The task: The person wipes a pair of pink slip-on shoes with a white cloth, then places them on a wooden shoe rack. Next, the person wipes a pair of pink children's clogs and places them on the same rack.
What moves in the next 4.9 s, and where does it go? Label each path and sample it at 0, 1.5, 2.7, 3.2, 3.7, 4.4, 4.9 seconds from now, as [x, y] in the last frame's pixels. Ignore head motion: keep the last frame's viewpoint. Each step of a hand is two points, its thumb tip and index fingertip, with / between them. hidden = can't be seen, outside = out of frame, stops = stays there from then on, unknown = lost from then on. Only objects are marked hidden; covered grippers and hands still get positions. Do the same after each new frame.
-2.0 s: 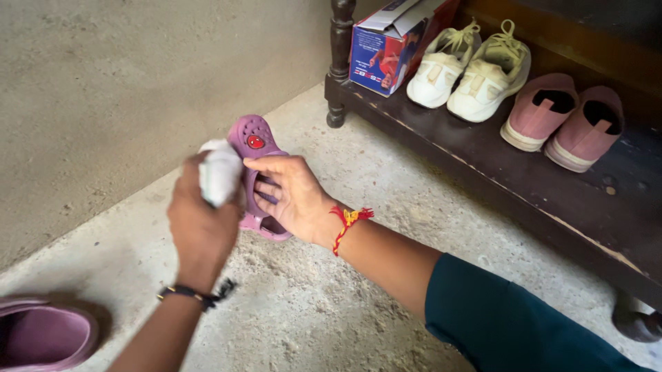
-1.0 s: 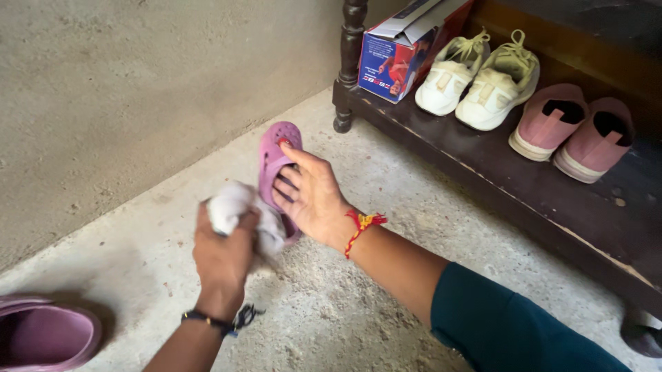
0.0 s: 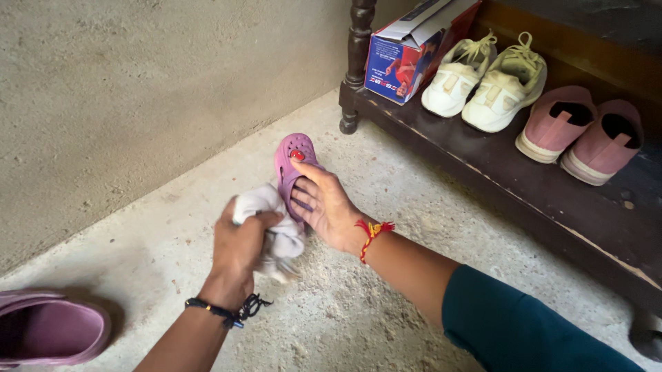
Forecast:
white cloth: [271, 225] [246, 190] [228, 227] [236, 263] [240, 251] [229, 241] [234, 247]
pink child's clog: [296, 172] [287, 173] [259, 211] [256, 242] [262, 237] [263, 239] [270, 241]
pink child's clog: [274, 221] [274, 221] [274, 221] [274, 221] [274, 221] [274, 221] [265, 206]
left hand: [275, 216]/[269, 199] [258, 207]/[236, 173] [240, 226]/[223, 215] [246, 263]/[226, 254] [247, 254]/[228, 240] [235, 243]/[218, 227] [240, 243]/[222, 238]
right hand: [299, 163]/[299, 168] [282, 205]/[284, 185] [274, 248]/[272, 237] [275, 261]/[268, 263] [285, 258]/[281, 255] [284, 256]/[277, 249] [284, 241]/[283, 227]

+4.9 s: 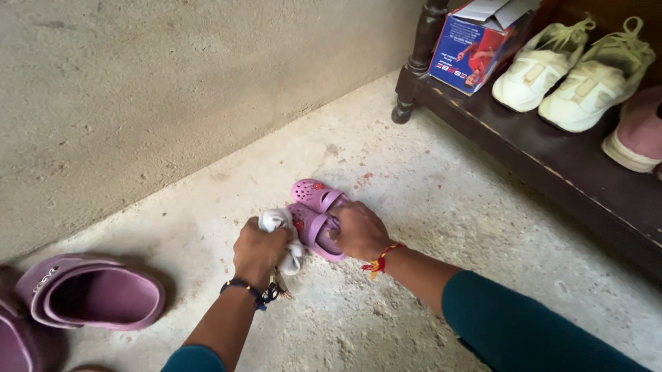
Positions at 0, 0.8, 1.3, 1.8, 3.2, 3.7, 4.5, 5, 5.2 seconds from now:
white cloth: [281, 236] [332, 213] [472, 165] [522, 154] [489, 135] [465, 129] [495, 138] [493, 137] [476, 128]
pink child's clog: [317, 231] [351, 194] [471, 151] [517, 149] [499, 133] [471, 114] [483, 114] stops
pink child's clog: [321, 197] [386, 157] [536, 109] [566, 113] hidden [586, 144] stops
left hand: [288, 232]/[269, 224] [339, 209]/[330, 199] [487, 163]/[463, 149] [538, 153]/[507, 138] [502, 134]/[467, 123] [476, 126]/[447, 120] [508, 134]/[490, 120] [505, 130]/[491, 120] [488, 122]/[473, 113]
right hand: [332, 233]/[330, 218] [380, 201]/[383, 188] [526, 151]/[524, 142] [572, 147]/[569, 141] [566, 138]/[571, 129] [522, 104]/[531, 100] [532, 102]/[531, 100] [536, 103]/[538, 96] [541, 92]/[541, 78]

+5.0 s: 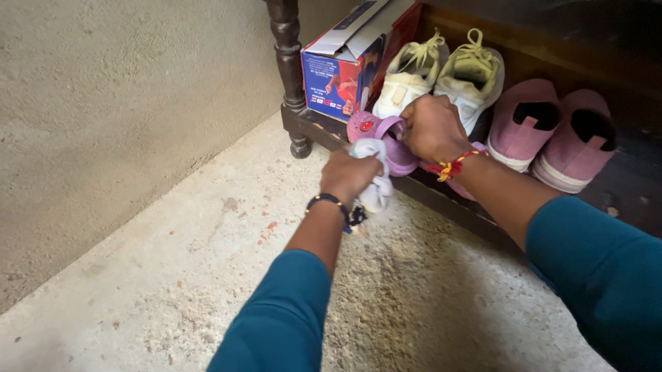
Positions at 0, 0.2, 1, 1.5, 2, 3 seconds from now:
white cloth: [373, 174] [353, 168] [113, 206] outside outside outside
left hand: [380, 168]/[370, 156] [360, 163]/[350, 153] [129, 208]/[102, 185] outside outside outside
right hand: [406, 134]/[407, 126] [402, 125]/[399, 112] [172, 255]/[121, 177] outside outside outside

